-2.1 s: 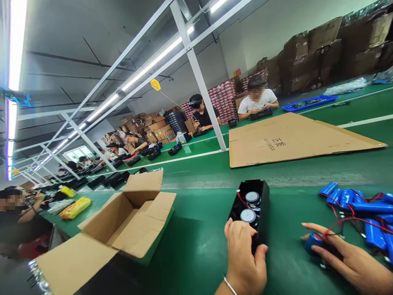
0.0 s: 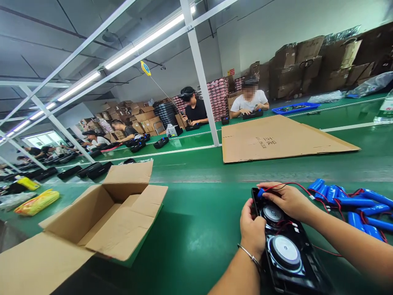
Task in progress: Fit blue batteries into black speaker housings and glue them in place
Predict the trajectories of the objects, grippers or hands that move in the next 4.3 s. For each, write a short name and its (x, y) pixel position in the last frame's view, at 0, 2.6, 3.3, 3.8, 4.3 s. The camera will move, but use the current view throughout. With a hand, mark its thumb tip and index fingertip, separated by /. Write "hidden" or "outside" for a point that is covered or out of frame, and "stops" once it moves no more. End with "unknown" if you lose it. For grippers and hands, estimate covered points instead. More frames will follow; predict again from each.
black speaker housing: (284, 244) (289, 244) stops
left hand: (265, 219)/(253, 200) (259, 210)/(256, 204) (263, 213)/(256, 203) stops

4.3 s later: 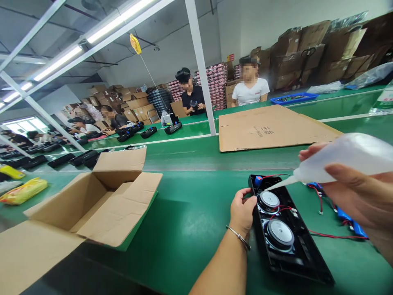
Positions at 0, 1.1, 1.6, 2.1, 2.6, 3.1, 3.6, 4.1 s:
translucent glue bottle: (349, 158) (276, 162) (274, 163) (274, 163) (273, 163) (272, 164) (272, 165) (274, 168)
right hand: (318, 167)/(313, 150) (261, 172)/(263, 154) (259, 172)/(261, 153) (259, 172)/(261, 152) (258, 173)/(261, 152) (257, 173)/(260, 153) (258, 176)/(261, 154) (259, 178)/(262, 157)

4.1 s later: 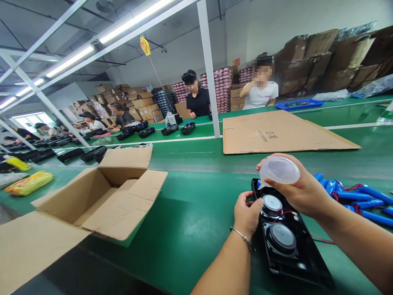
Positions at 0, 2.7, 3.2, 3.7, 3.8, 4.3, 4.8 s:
black speaker housing: (286, 232) (284, 229) (285, 228) (283, 225) (272, 198) (257, 157) (248, 122)
blue battery with red wire: hidden (259, 184) (259, 184) (259, 184) (250, 166) (250, 141) (249, 116)
translucent glue bottle: (279, 172) hidden outside hidden hidden hidden hidden
left hand: (262, 201)/(254, 193) (259, 201)/(254, 194) (261, 200)/(255, 194) (250, 191)/(253, 195) (240, 189)/(245, 191) (253, 199)/(247, 193) (252, 203)/(248, 193)

